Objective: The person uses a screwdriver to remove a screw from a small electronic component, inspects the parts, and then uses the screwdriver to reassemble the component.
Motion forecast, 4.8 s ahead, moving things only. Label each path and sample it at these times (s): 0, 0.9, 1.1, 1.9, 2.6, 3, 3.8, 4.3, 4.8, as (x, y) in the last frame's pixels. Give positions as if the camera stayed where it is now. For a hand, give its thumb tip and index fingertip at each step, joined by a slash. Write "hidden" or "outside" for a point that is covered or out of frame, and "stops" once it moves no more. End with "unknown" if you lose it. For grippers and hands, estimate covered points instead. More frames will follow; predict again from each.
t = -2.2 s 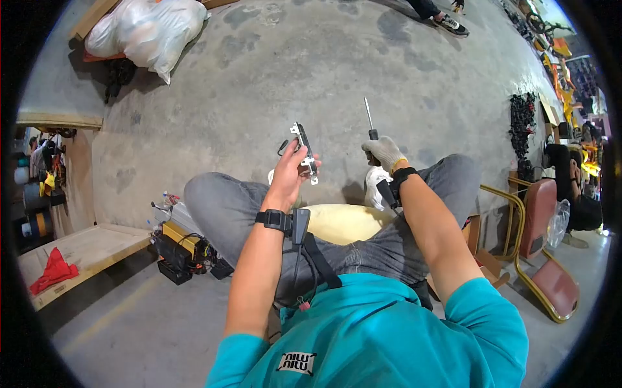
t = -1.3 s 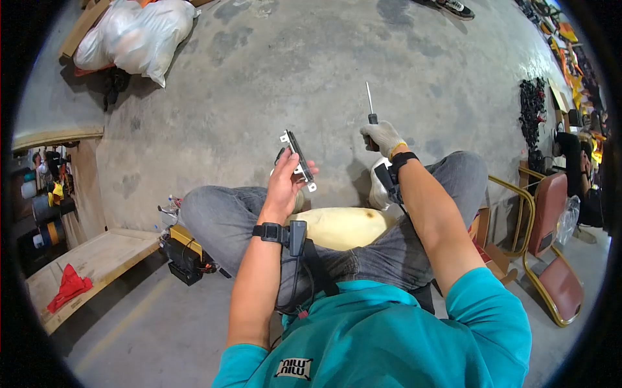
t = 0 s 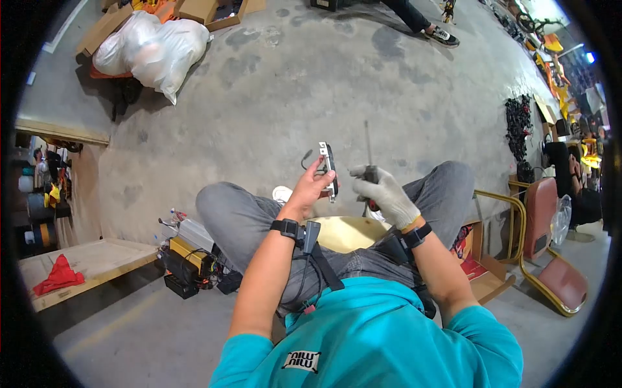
black oval electronic component with metal bracket: (329, 172) (338, 208) (341, 216) (358, 182) (362, 162) (372, 170) (362, 172) (369, 175) (361, 180)
screwdriver with black and red handle: (370, 169) (366, 190) (356, 195) (428, 142) (425, 143) (436, 147) (430, 142) (436, 148) (426, 144)
left hand: (332, 171)/(324, 158) (343, 204)/(342, 209) (348, 215)/(351, 218) (362, 189)/(353, 194) (363, 170)/(356, 172) (374, 181)/(366, 181) (367, 180)/(361, 179) (372, 183)/(367, 183) (366, 181)/(364, 182)
right hand: (357, 183)/(355, 174) (363, 196)/(368, 198) (356, 201)/(364, 201) (421, 143)/(415, 144) (416, 142)/(413, 144) (426, 147)/(421, 146) (421, 144)/(416, 146) (426, 148)/(422, 148) (421, 142)/(414, 145)

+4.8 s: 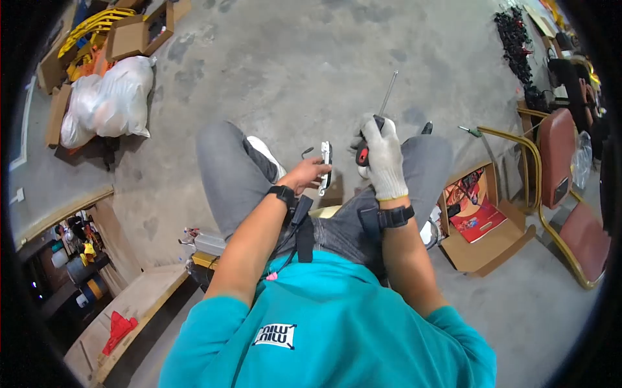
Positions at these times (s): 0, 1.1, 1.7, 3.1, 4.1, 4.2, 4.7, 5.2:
black oval electronic component with metal bracket: (326, 167) (290, 175) (285, 182) (263, 184) (274, 184) stops
screwdriver with black and red handle: (379, 118) (329, 145) (311, 167) (305, 193) (312, 156) (314, 151) stops
left hand: (331, 167)/(331, 166) (281, 177)/(294, 169) (267, 181)/(291, 176) (238, 177)/(262, 164) (262, 179)/(272, 164) (264, 180)/(271, 164) (267, 179)/(267, 157) (269, 179)/(266, 157)
right hand: (369, 120)/(365, 122) (319, 156)/(322, 150) (293, 184)/(298, 159) (296, 202)/(299, 203) (337, 163)/(338, 144) (340, 157)/(339, 142) (341, 147)/(341, 135) (339, 145)/(340, 134)

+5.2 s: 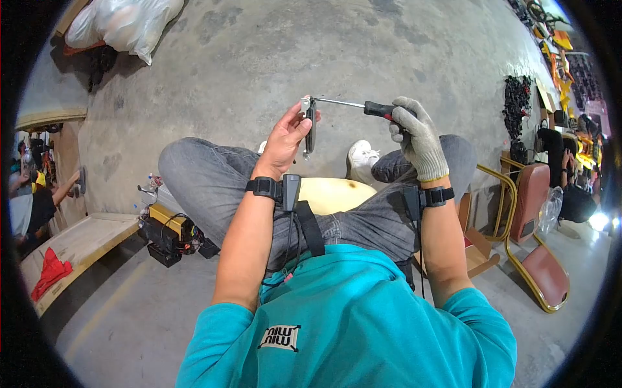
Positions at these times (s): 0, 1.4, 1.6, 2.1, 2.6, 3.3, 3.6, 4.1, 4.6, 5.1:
screwdriver with black and red handle: (367, 107) (361, 113) stops
left hand: (311, 120)/(310, 101) (306, 125)/(306, 108) (307, 125)/(309, 111) stops
right hand: (399, 109)/(395, 103) (396, 115)/(388, 110) (397, 112)/(388, 109) (396, 120)/(388, 112) (403, 112)/(392, 112) (411, 104)/(398, 101) (396, 111)/(390, 112) (401, 111)/(394, 108) (390, 118)/(383, 115) (394, 114)/(386, 113)

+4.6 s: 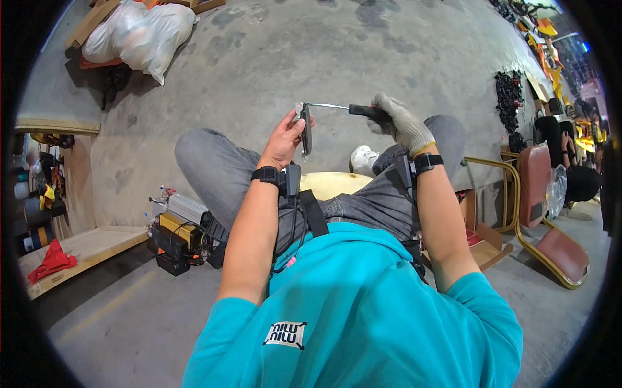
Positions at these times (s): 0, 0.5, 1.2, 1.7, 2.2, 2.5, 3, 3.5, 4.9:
black oval electronic component with metal bracket: (305, 129) (306, 129) (306, 129) (306, 129) (314, 130) (318, 133) (323, 136) (325, 140) (298, 138)
screwdriver with black and red handle: (351, 109) (351, 106) (350, 110) (353, 104) (365, 83) (360, 94) (347, 100) (344, 106) (376, 92)
left hand: (303, 119)/(304, 110) (303, 119)/(305, 111) (302, 118)/(304, 110) (303, 119)/(304, 110) (314, 125)/(315, 110) (322, 132)/(322, 113) (328, 139)/(330, 119) (330, 144)/(334, 122) (290, 119)/(301, 125)
right hand: (376, 104)/(371, 105) (378, 100)/(373, 102) (376, 106)/(372, 103) (380, 99)/(374, 99) (377, 96)/(368, 99) (345, 111)/(341, 109) (336, 117)/(343, 125) (340, 123)/(345, 131) (361, 98)/(362, 103)

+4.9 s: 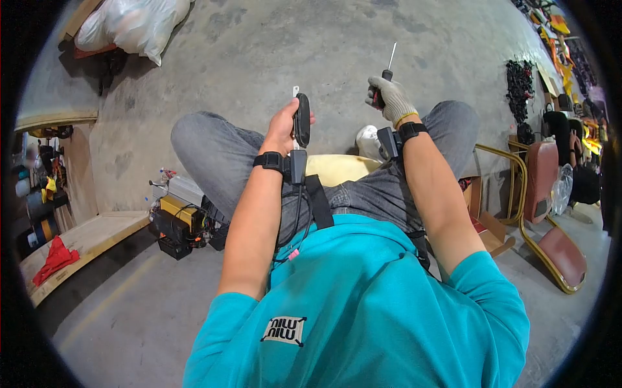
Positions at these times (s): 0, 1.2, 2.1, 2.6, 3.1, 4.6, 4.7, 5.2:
screwdriver with black and red handle: (388, 73) (366, 86) (354, 92) stops
left hand: (295, 99)/(306, 105) (294, 93)/(307, 95) stops
right hand: (371, 78)/(372, 83) (397, 79)/(392, 81) (382, 89)/(378, 86) (383, 87)/(378, 89) (387, 85)/(383, 103) (389, 81)/(381, 83) (391, 79)/(383, 82) (386, 90)/(381, 90)

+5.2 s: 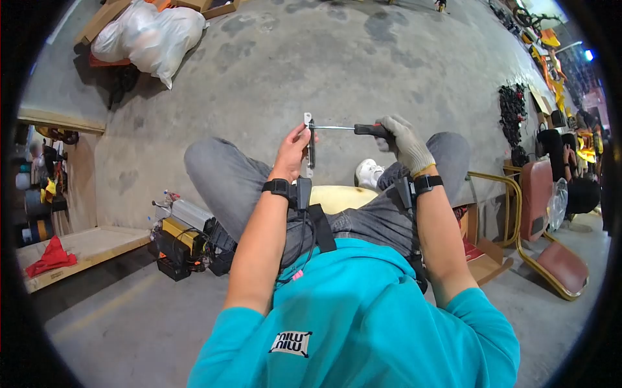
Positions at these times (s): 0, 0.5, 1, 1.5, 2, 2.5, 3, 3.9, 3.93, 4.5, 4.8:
black oval electronic component with metal bracket: (311, 143) (310, 142) (310, 142) (310, 143) (311, 142) (309, 141) (302, 138) (303, 137) (304, 138) (312, 121) (307, 129)
screwdriver with black and red handle: (356, 129) (356, 125) (355, 126) (354, 130) (356, 125) (357, 119) (357, 127) (359, 123) (360, 121) (377, 97) (394, 94)
left hand: (308, 130)/(309, 125) (309, 128)/(309, 123) (307, 128)/(311, 123) (306, 127)/(309, 124) (305, 127)/(310, 124) (304, 126)/(307, 123) (286, 122)/(304, 121) (287, 121)/(303, 121) (288, 120)/(304, 120) (297, 103)/(314, 106) (293, 113)/(309, 114)
right hand: (384, 124)/(379, 124) (386, 117)/(381, 114) (387, 115)/(380, 114) (378, 131)/(374, 130) (382, 120)/(379, 115) (385, 119)/(381, 115) (383, 124)/(379, 123) (385, 120)/(380, 122) (386, 119)/(381, 121) (399, 111)/(389, 111) (401, 109)/(390, 104)

